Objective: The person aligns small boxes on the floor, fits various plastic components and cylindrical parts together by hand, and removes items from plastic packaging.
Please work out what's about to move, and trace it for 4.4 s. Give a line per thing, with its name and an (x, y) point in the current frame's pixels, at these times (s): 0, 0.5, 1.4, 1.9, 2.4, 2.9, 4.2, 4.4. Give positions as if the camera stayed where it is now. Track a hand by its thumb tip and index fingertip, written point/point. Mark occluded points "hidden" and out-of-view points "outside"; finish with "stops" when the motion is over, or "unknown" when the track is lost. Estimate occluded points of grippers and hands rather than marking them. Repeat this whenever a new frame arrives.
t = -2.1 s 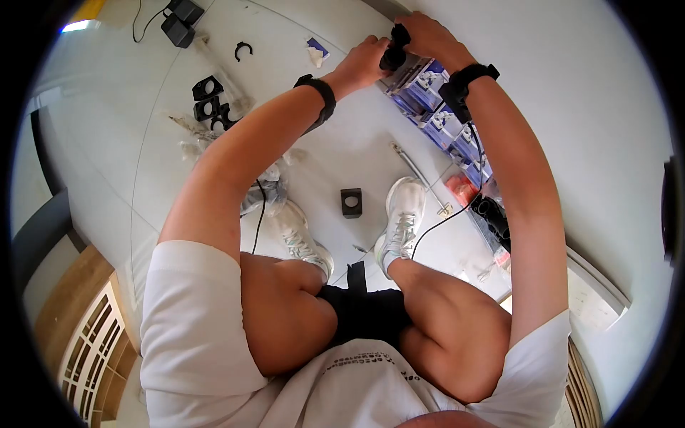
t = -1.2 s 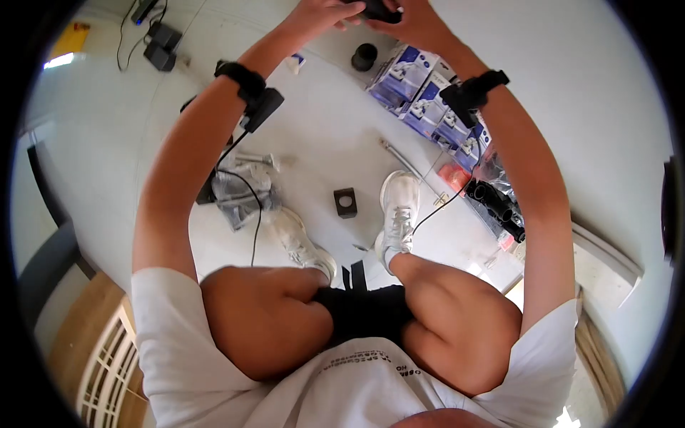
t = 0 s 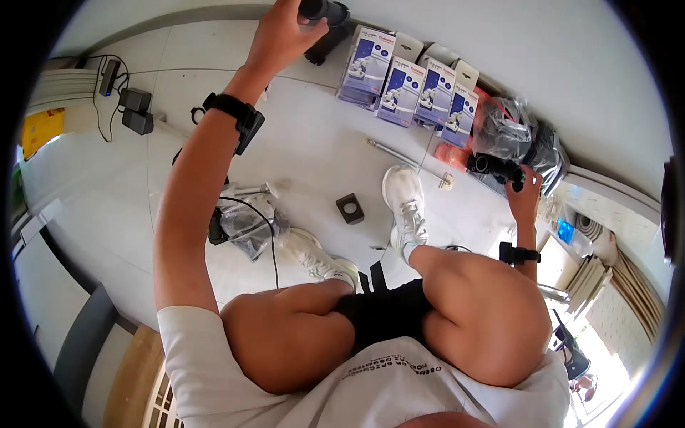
black cylindrical plastic leg: (324, 12) (293, 70) (309, 69) (307, 68) (327, 58) (327, 62) (325, 82) (324, 81)
black cylindrical plastic leg: (512, 174) (520, 181) (337, 61) (331, 48) (309, 37) (331, 47) (333, 57) (333, 58)
left hand: (322, 24)/outside (300, 79)/(293, 57) (320, 76)/(313, 53) (320, 76)/(306, 60) (333, 67)/(321, 47) (338, 72)/(315, 33) (329, 90)/(323, 70) (330, 90)/(320, 64)
right hand: (511, 182)/(523, 166) (528, 190)/(535, 176) (326, 42)/(341, 41) (316, 35)/(327, 32) (314, 25)/(325, 19) (319, 37)/(331, 39) (335, 86)/(318, 69) (498, 22)/(478, 2)

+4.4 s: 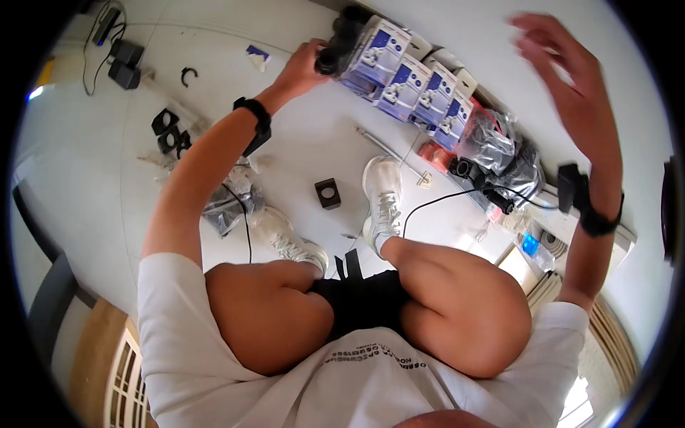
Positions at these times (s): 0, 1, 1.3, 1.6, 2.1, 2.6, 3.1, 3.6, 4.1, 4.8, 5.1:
black cylindrical plastic leg: (500, 200) (501, 205) (488, 230) (476, 215) (475, 190) (475, 194) (455, 176) (391, 190) outside outside (314, 17)
black plastic mounting plate: (462, 168) (462, 168) (462, 168) (462, 168) (462, 168) (462, 168) (452, 166) (374, 157) (286, 109) hidden hidden
left hand: (331, 72)/(328, 45) (312, 80)/(328, 28) (317, 67)/(338, 15) (341, 56)/(349, 37) (288, 67)/(307, 14) outside (329, 71)/(333, 57) (366, 129)/(376, 158) (305, 105)/(307, 92) (270, 107)/(276, 90) (258, 120)/(264, 101)
right hand: (527, 49)/(513, 27) (492, 198)/(509, 200) (487, 210)/(502, 208) (472, 227)/(481, 209) (466, 198)/(478, 185) (465, 196)/(479, 189) (452, 187)/(460, 173) (406, 182)/(386, 173) (289, 8)/outside (295, 9)/outside (317, 16)/(309, 1)

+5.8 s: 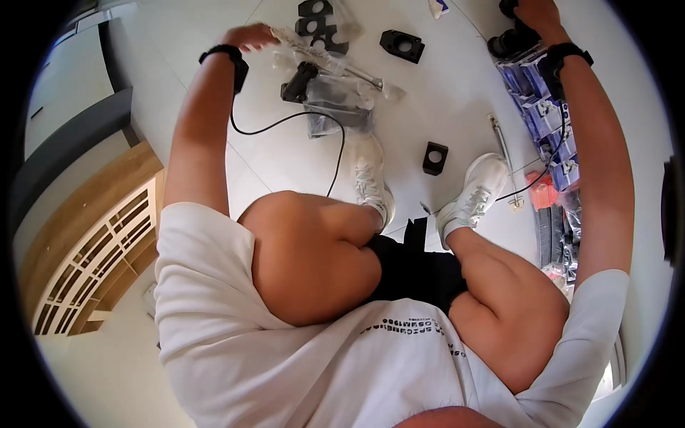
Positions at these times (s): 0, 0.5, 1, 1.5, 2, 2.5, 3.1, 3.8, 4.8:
black cylindrical plastic leg: (300, 80) (308, 68) (311, 13) (485, 6) (507, 19) (507, 12) (502, 20) stops
black plastic mounting plate: (290, 93) (290, 93) (290, 93) (290, 93) (290, 93) (290, 93) (290, 93) (298, 89) (267, 83)
left hand: (282, 46)/(269, 43) (296, 84)/(301, 68) (314, 22)/(301, 15) (476, 4)/outside (500, 24)/(513, 11) (503, 20)/(511, 3) outside (292, 90)/(293, 67) (281, 86)/(265, 78)
right hand: (516, 0)/outside (522, 4)/(521, 1) (528, 8)/outside (538, 13)/outside (532, 18)/(531, 13) (534, 15)/(531, 11) (526, 1)/(530, 1) (411, 61)/(396, 44) (420, 67)/(410, 43)

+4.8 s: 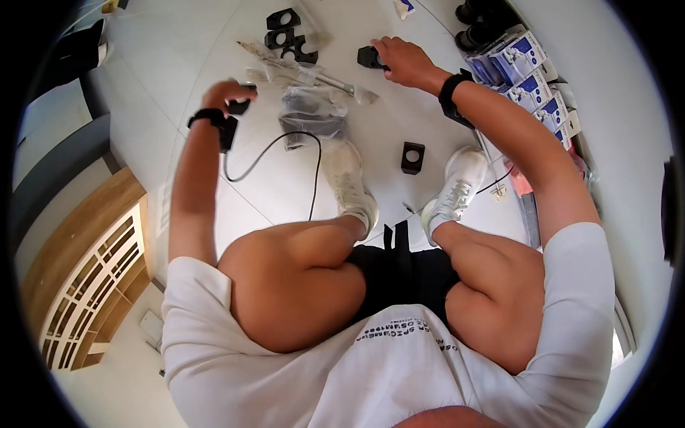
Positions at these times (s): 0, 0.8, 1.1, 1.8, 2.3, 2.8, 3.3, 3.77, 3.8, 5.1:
black plastic mounting plate: (372, 57) (393, 66) (407, 59) (415, 63) (420, 60) (426, 57) (426, 57) (426, 57) (426, 57) hidden
black plastic mounting plate: (412, 157) (412, 157) (412, 157) (368, 70) (341, 65) (337, 68) (327, 36) (340, 24) (342, 24) outside
black plastic mounting plate: (240, 100) (348, 60) (354, 71) (354, 71) (354, 71) (337, 77) (332, 41) (345, 29) (346, 29) outside
left hand: (254, 101)/(239, 95) (343, 74)/(353, 45) (385, 136)/(413, 128) (355, 84)/(372, 55) (349, 77)/(335, 52) (324, 73)/(307, 49) (334, 37)/(324, 18) (330, 6)/(335, 10) (335, 5)/(341, 9) outside
right hand: (389, 69)/(377, 46) (411, 63)/(396, 56) (419, 63)/(415, 57) (433, 68)/(418, 50) (400, 67)/(381, 41) (352, 82)/(342, 66) (336, 46)/(328, 22) (340, 28)/(344, 10) (339, 29)/(343, 12) (409, 63)/(407, 63)

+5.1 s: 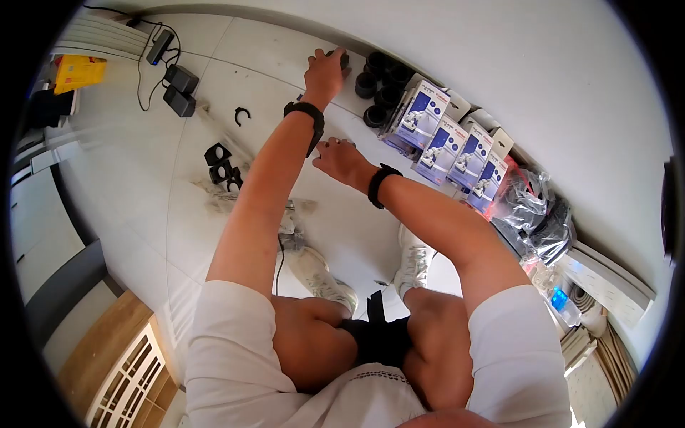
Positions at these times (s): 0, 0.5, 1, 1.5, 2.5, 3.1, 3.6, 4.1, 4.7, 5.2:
black plastic mounting plate: hidden hidden (327, 146) (311, 78) (302, 62) (329, 55) stops
black plastic mounting plate: (221, 171) (221, 171) (221, 171) (221, 171) (221, 171) (221, 171) (221, 171) (220, 171) (217, 171) (224, 154)
black plastic mounting plate: (244, 179) (244, 179) (244, 179) (244, 179) (244, 179) (244, 179) (244, 179) (244, 179) (258, 178) (254, 139)
left hand: (349, 69)/(343, 51) (352, 79)/(346, 43) (335, 81)/(342, 47) (297, 96)/(297, 89) (301, 62)/(294, 41) (321, 54)/(318, 43) (217, 179)/(215, 164) (221, 182)/(216, 159) (224, 179)/(209, 153) (223, 159)/(220, 131)
right hand: (330, 164)/(329, 164) (339, 160)/(326, 149) (333, 162)/(327, 131) (296, 98)/(331, 70) (289, 114)/(318, 83) (310, 125)/(320, 94) (286, 124)/(272, 116) (266, 174)/(255, 178) (264, 175)/(259, 176) (247, 149)/(255, 139)

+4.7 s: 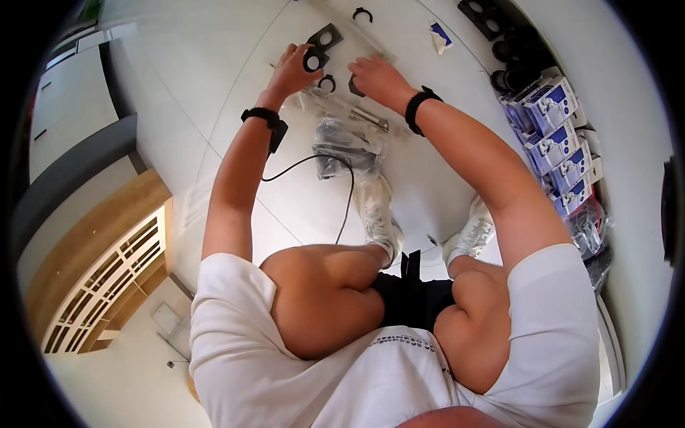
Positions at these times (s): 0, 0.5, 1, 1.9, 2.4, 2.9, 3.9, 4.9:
black plastic mounting plate: (314, 61) (343, 42) (422, 37) (431, 41) (429, 24) (434, 19) (472, 49) (478, 53)
black plastic mounting plate: (358, 85) (381, 42) (429, 38) (437, 43) (431, 31) (434, 23) (473, 52) (480, 57)
left hand: (319, 72)/(312, 39) (341, 45)/(345, 18) (415, 51)/(440, 19) (417, 55)/(440, 13) (446, 15)/(444, 15) outside (459, 55)/(483, 43) (462, 56)/(474, 32)
right hand: (369, 83)/(362, 82) (376, 47)/(384, 41) (436, 17)/(418, 20) (425, 43)/(419, 46) (423, 51)/(440, 15) (437, 45)/(447, 12) (441, 93)/(445, 76) (450, 94)/(457, 77)

